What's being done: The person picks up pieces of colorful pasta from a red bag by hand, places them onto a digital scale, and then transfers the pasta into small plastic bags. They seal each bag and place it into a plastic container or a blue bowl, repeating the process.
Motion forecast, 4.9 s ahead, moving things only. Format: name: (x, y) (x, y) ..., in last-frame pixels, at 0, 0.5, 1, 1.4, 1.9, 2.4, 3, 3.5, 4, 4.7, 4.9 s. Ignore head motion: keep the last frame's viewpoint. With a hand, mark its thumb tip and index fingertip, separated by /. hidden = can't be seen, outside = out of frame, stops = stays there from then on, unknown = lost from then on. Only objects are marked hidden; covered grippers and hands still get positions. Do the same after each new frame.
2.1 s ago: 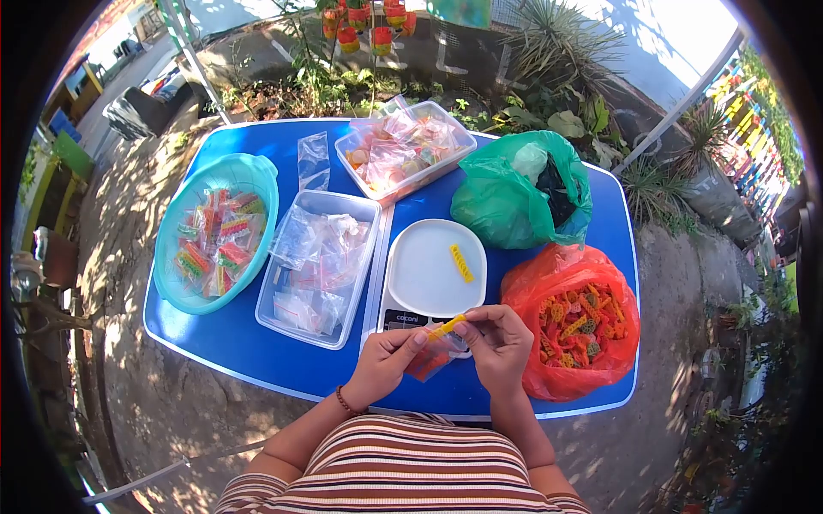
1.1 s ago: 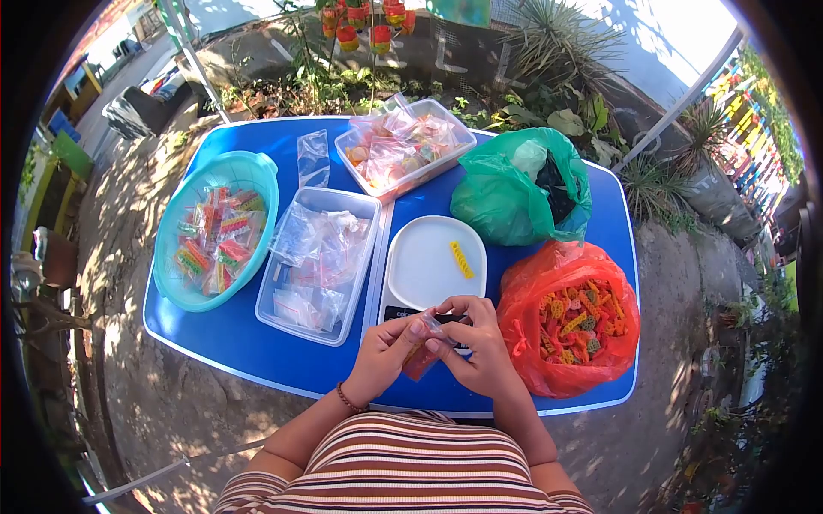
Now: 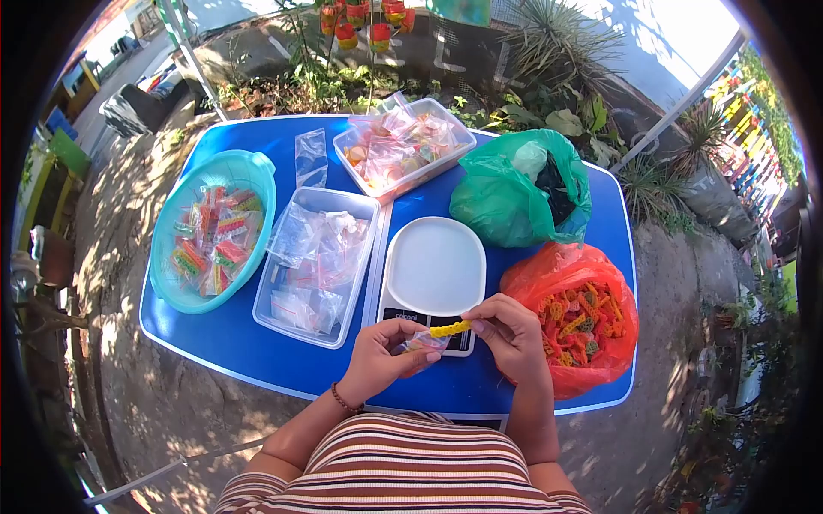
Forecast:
small clear zip bag: (426, 343) (433, 350) (432, 357) (421, 356) (432, 353) (434, 355) (445, 347) (422, 326) (281, 292) (177, 223) hidden
yellow pasta piece: (449, 329) (446, 340) (431, 349) (415, 355) (424, 356) (426, 355) (419, 335) (412, 318) (268, 290) hidden hidden
left hand: (434, 354)/(430, 333) (439, 362)/(441, 344) (423, 335)/(441, 342) (414, 325)/(434, 342) (423, 333)/(430, 328) (427, 339)/(427, 334) (433, 343)/(437, 335) (415, 348)/(422, 313) (284, 325)/(272, 290) (301, 316)/(291, 289) (391, 331)/(394, 298)
right hand: (471, 324)/(466, 316) (467, 333)/(462, 324) (447, 336)/(454, 332) (434, 353)/(430, 342) (453, 340)/(458, 335) (450, 344)/(456, 341) (449, 346)/(452, 337) (438, 348)/(428, 326) (310, 313)/(304, 298) (317, 325)/(295, 294) (421, 328)/(424, 299)

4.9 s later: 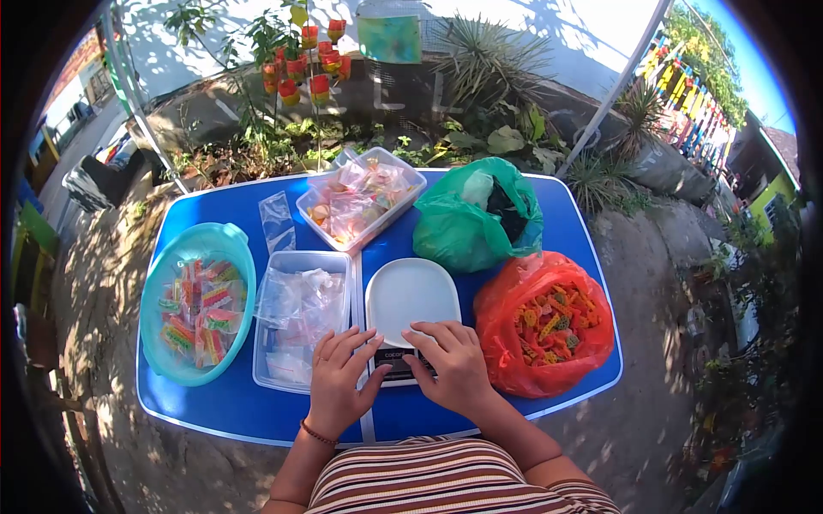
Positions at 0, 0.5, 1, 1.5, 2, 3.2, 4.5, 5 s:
yellow pasta piece: hidden hidden hidden hidden (542, 327) (415, 316) stops
orange pasta piece: hidden hidden hidden hidden (558, 304) (428, 305) stops
left hand: (384, 368)/(381, 338) (522, 381)/(540, 347) (500, 369)/(517, 360) (501, 362)/(512, 361) (504, 370)/(515, 352) (447, 363)/(448, 352) (497, 353)/(512, 345) (487, 354)/(497, 350)
right hand: (411, 360)/(408, 334) (569, 336)/(571, 322) (541, 327)/(539, 318) (562, 304)/(563, 295) (557, 307)/(556, 291) (530, 305)/(529, 297) (551, 319)/(554, 311) (527, 318)/(533, 309)

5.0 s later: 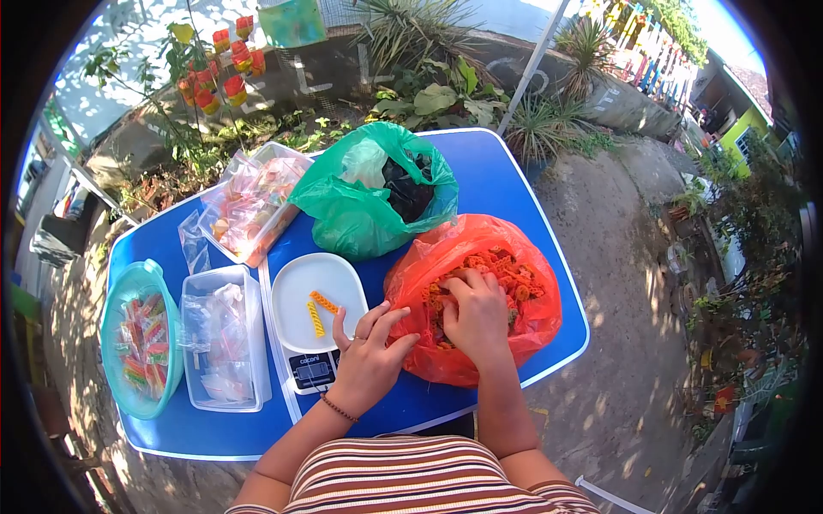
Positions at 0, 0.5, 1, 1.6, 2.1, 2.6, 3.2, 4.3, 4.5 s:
yellow pasta piece: hidden hidden hidden (343, 304) (428, 309) (428, 309) (428, 309) hidden hidden
left hand: (402, 349)/(412, 343) (408, 357)/(416, 350) (418, 363)/(430, 350) (397, 375)/(404, 364) (414, 373)/(430, 358) (418, 373)/(431, 359) (406, 378)/(420, 367) (372, 372)/(395, 348) (374, 376)/(391, 353)
right hand: (445, 301)/(451, 289) (475, 299)/(473, 293) (451, 303)/(455, 289) (353, 318)/(355, 306) (451, 291)/(453, 278) (478, 276)/(477, 276) (351, 309)/(351, 297) (411, 342)/(423, 319) (419, 332)/(420, 320)

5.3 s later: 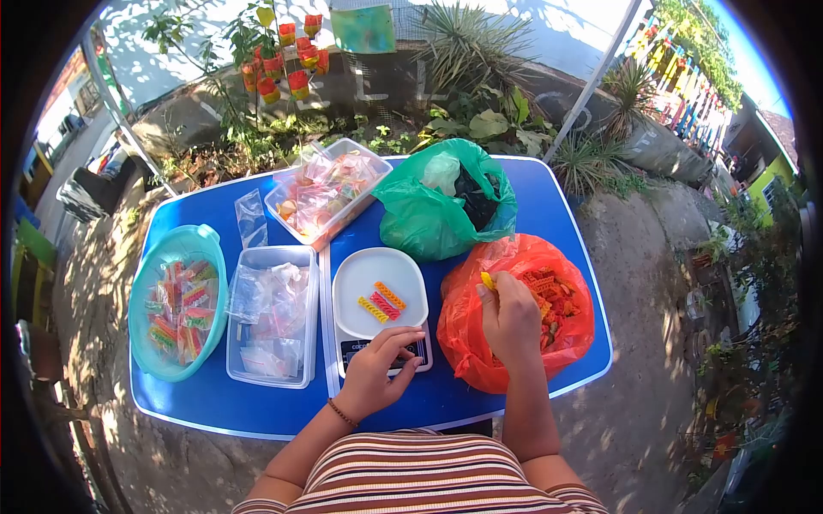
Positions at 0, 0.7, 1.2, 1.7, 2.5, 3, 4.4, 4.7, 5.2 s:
orange pasta piece: (390, 296) (390, 296) (390, 296) (390, 296) (383, 298) (435, 318) hidden hidden hidden
yellow pasta piece: (487, 280) (352, 281) stops
small clear zip bag: hidden hidden hidden hidden hidden hidden hidden (334, 315) (370, 380)
left hand: (417, 363)/(421, 336) (367, 352)/(364, 328) (351, 343)/(350, 322) (337, 336)/(335, 319) (343, 340)/(343, 322) (350, 343)/(354, 326) (292, 353)/(286, 328) (339, 353)/(339, 344) (361, 357)/(369, 339)
right hand: (480, 289)/(486, 289) (511, 305)/(506, 294) (504, 307)/(509, 294) (472, 329)/(474, 308) (393, 308)/(397, 302) (441, 334)/(448, 330) (373, 355)/(372, 344) (368, 357)/(361, 347) (377, 380)/(370, 377)

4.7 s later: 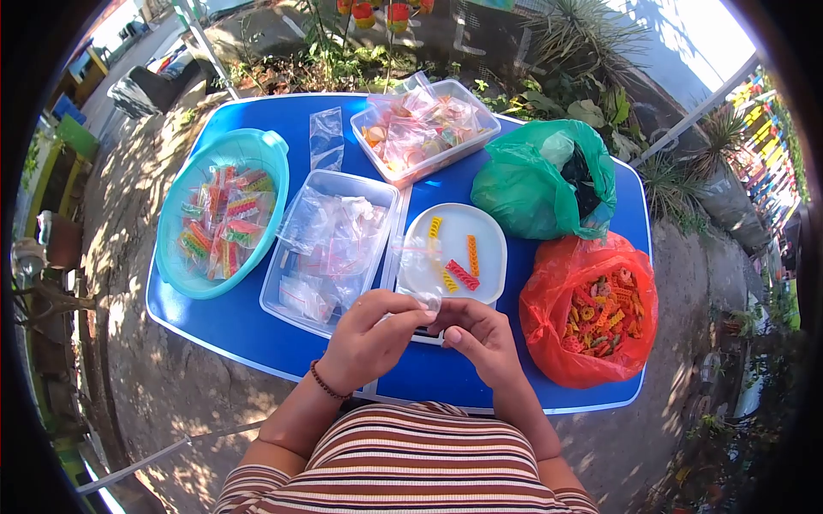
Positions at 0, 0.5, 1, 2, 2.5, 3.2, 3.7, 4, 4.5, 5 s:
yellow pasta piece: (445, 276) (445, 276) (439, 282) (431, 356) (427, 350) (439, 360) (433, 357) (436, 362) hidden hidden
red pasta piece: (462, 274) (462, 274) (462, 274) (462, 274) (455, 288) (458, 327) (432, 341) hidden hidden hidden
orange pasta piece: (472, 254) (472, 254) (472, 254) (472, 254) (472, 254) (472, 254) (472, 254) (472, 254) (463, 276) (467, 315)
small clear zip bag: (419, 274) (431, 352) (428, 326) (435, 351) (426, 341) (445, 346) (434, 347) (439, 353) (443, 328) (446, 335)
left hand: (410, 317)/(419, 310) (431, 327)/(440, 306) (430, 329)/(425, 316) (437, 330)/(441, 326) (428, 321)/(431, 311) (443, 328)/(450, 321) (434, 320)/(441, 314) (444, 329)/(450, 322) (432, 323)/(432, 314) (440, 332)/(437, 320)
right hand: (444, 331)/(435, 316) (439, 355)/(431, 349) (453, 290)/(457, 280) (462, 336)/(455, 327) (470, 296)/(474, 286) (466, 321)/(473, 315) (448, 337)/(453, 329) (451, 345)/(454, 336) (478, 291)/(479, 278) (490, 311)/(486, 296)

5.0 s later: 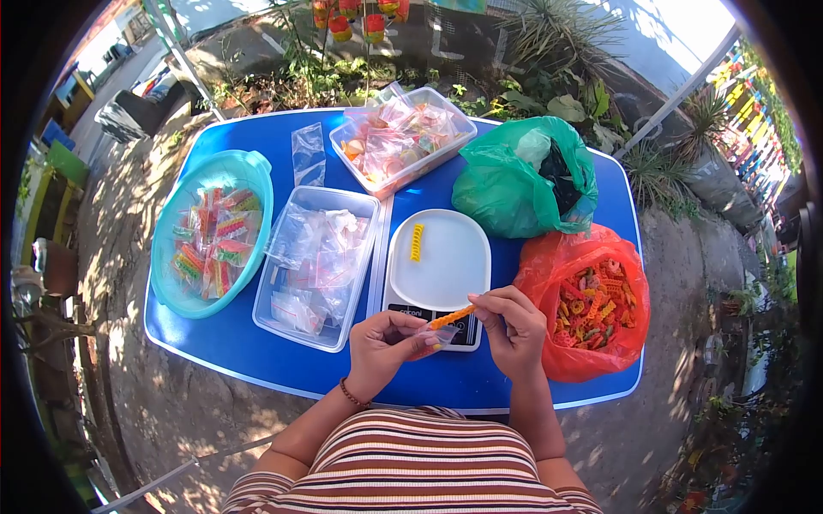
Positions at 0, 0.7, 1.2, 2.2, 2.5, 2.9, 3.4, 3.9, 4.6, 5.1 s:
yellow pasta piece: (417, 243) (417, 243) (436, 290) (453, 355) (455, 357) hidden hidden hidden (450, 356) (371, 309)
orange pasta piece: (451, 317) (414, 350) hidden hidden hidden hidden hidden hidden hidden hidden
small clear zip bag: (433, 338) (421, 342) (412, 346) (442, 373) (442, 368) (436, 377) (441, 371) (436, 374) (446, 357) (361, 317)
left hand: (427, 336)/(423, 324) (410, 324)/(415, 323) (408, 332)/(413, 322) (438, 355)/(452, 345) (436, 349)/(450, 339) (437, 352)/(452, 348) (427, 370)/(427, 364) (435, 379)/(429, 374) (439, 374)/(442, 362) (359, 358)/(359, 352)
right hand: (474, 311)/(468, 297) (430, 277)/(424, 262) (452, 300)/(451, 290) (471, 349)/(476, 345) (469, 349)/(474, 346) (444, 376)/(450, 369) (452, 381)/(459, 371) (441, 385)/(445, 381) (452, 373)/(450, 356) (382, 361)/(366, 332)

